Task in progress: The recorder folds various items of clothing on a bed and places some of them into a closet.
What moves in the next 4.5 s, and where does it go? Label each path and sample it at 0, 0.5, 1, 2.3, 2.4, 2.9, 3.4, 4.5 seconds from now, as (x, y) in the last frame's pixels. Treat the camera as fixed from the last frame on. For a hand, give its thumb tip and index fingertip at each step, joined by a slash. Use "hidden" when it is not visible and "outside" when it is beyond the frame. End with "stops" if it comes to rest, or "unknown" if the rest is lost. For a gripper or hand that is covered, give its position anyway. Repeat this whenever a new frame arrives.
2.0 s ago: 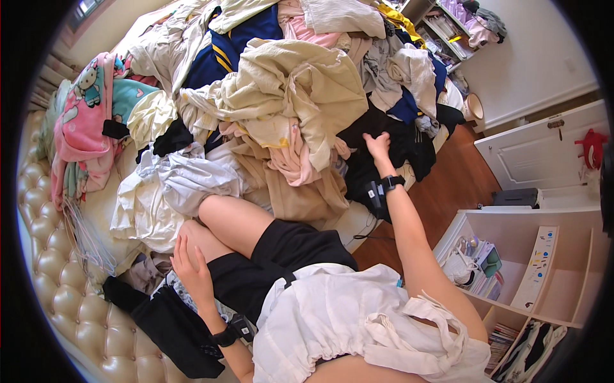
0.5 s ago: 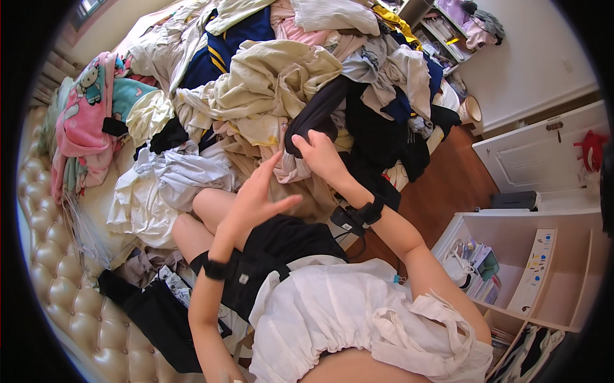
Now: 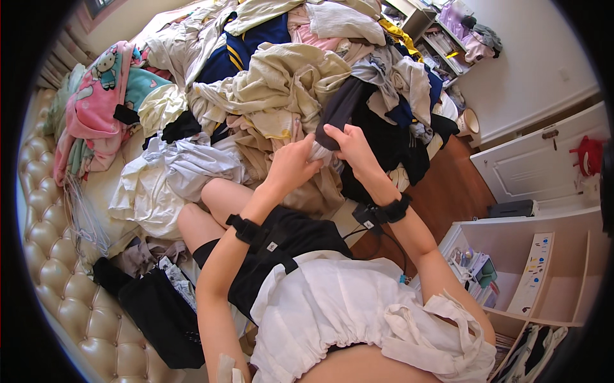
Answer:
black pants with white waistband: (343, 107) (293, 159) (298, 156) (235, 195) (206, 213) (183, 243) (251, 250) (228, 241)
left hand: (318, 162)/(313, 140) (215, 259)/(219, 251) (254, 187)/(226, 160) (168, 347)/(154, 338) (162, 382)/(146, 374) outside (149, 338)/(146, 324) (200, 279)/(178, 276)
right hand: (325, 126)/(334, 143) (243, 205)/(251, 230) (293, 175)/(291, 186) (229, 212)/(228, 200) (214, 239)/(220, 227) (301, 171)/(286, 162) (411, 68)/(406, 68) (191, 261)/(163, 252)

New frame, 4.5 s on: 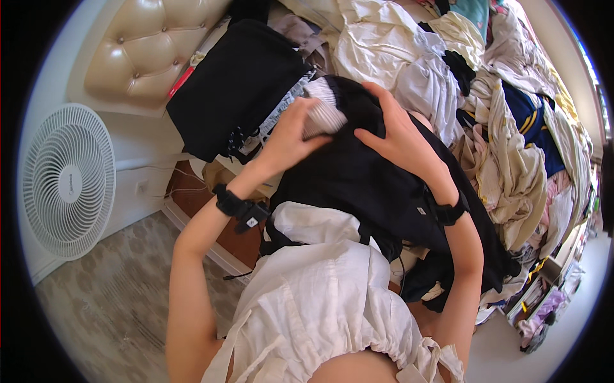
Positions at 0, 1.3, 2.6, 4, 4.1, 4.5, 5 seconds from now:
black pants with white waistband: (403, 177) (404, 154) (370, 154) (410, 180) (411, 181) (418, 176) (371, 150)
left hand: (327, 136)/(321, 104) (316, 141)/(316, 138) (207, 37)/(218, 36) (119, 38)/(127, 24) (120, 41)/(130, 27) (139, 27)/(149, 20) (161, 31)/(167, 25)
right hand: (365, 131)/(366, 90) (347, 201)/(339, 182) (486, 209)/(488, 195) (504, 266)/(500, 271) (509, 275)/(503, 280) (525, 263)/(524, 253) (479, 249)/(481, 249)

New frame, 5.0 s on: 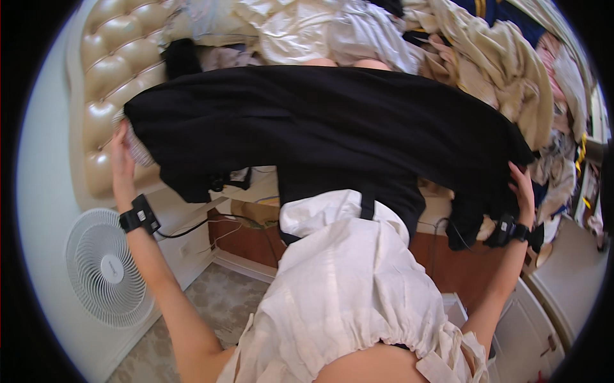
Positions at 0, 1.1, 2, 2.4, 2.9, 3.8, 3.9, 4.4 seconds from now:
black pants with white waistband: (326, 120) (365, 112) (371, 110) (410, 108) (358, 104) (386, 99) (376, 100) (338, 110)
left hand: (122, 125)/(124, 117) (112, 133)/(113, 122) (119, 124)/(122, 115) (114, 132)/(117, 124) (123, 127)/(126, 118) (129, 120)/(135, 113) (127, 124)/(132, 117) (129, 120)/(132, 112)
right hand: (512, 163)/(515, 164) (573, 168)/(571, 155) (530, 144)/(528, 144) (593, 195)/(592, 186) (578, 141)/(579, 138) (537, 126)/(542, 125) (534, 128)/(541, 127) (587, 151)/(587, 147)

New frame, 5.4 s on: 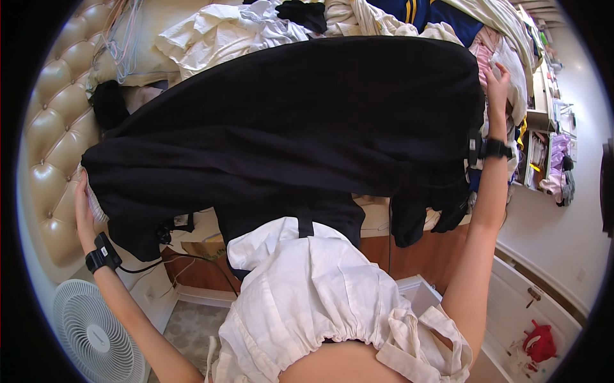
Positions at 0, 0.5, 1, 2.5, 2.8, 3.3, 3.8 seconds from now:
black pants with white waistband: (297, 117) (303, 115) (259, 136) (250, 141) (256, 143) (239, 149) (250, 132)
left hand: (83, 170)/(91, 165) (81, 171)/(80, 164) (78, 173)/(84, 169) (101, 240)/(97, 212) (115, 270)/(121, 259) (90, 216)/(96, 205) (93, 194)/(87, 164)
right hand: (483, 70)/(491, 66) (435, 184)/(430, 180) (457, 175)/(461, 176) (479, 175)/(479, 167) (476, 186)/(477, 178) (495, 173)/(498, 162) (491, 144)/(493, 128)

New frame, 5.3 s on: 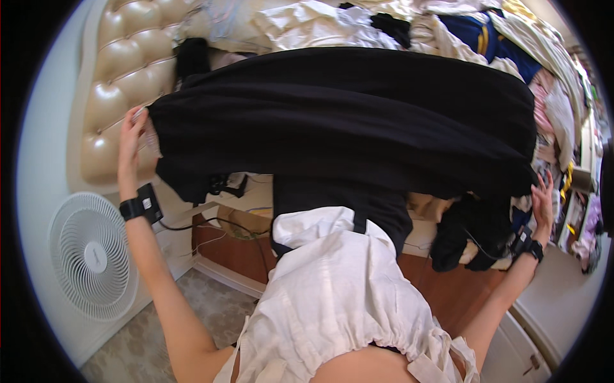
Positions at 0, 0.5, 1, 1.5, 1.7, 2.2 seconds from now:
black pants with white waistband: (350, 115) (366, 118) (389, 117) (385, 115) (368, 113) (340, 109)
left hand: (144, 111)/(144, 107) (143, 117)/(146, 113) (128, 111)/(135, 108) (115, 129)/(128, 125) (98, 162)/(109, 152) (143, 101)/(150, 97)
right hand: (535, 188)/(545, 171) (522, 184)/(519, 183) (558, 180)/(554, 175) (548, 197)/(549, 191) (566, 206)/(567, 199) (552, 112)/(552, 112)

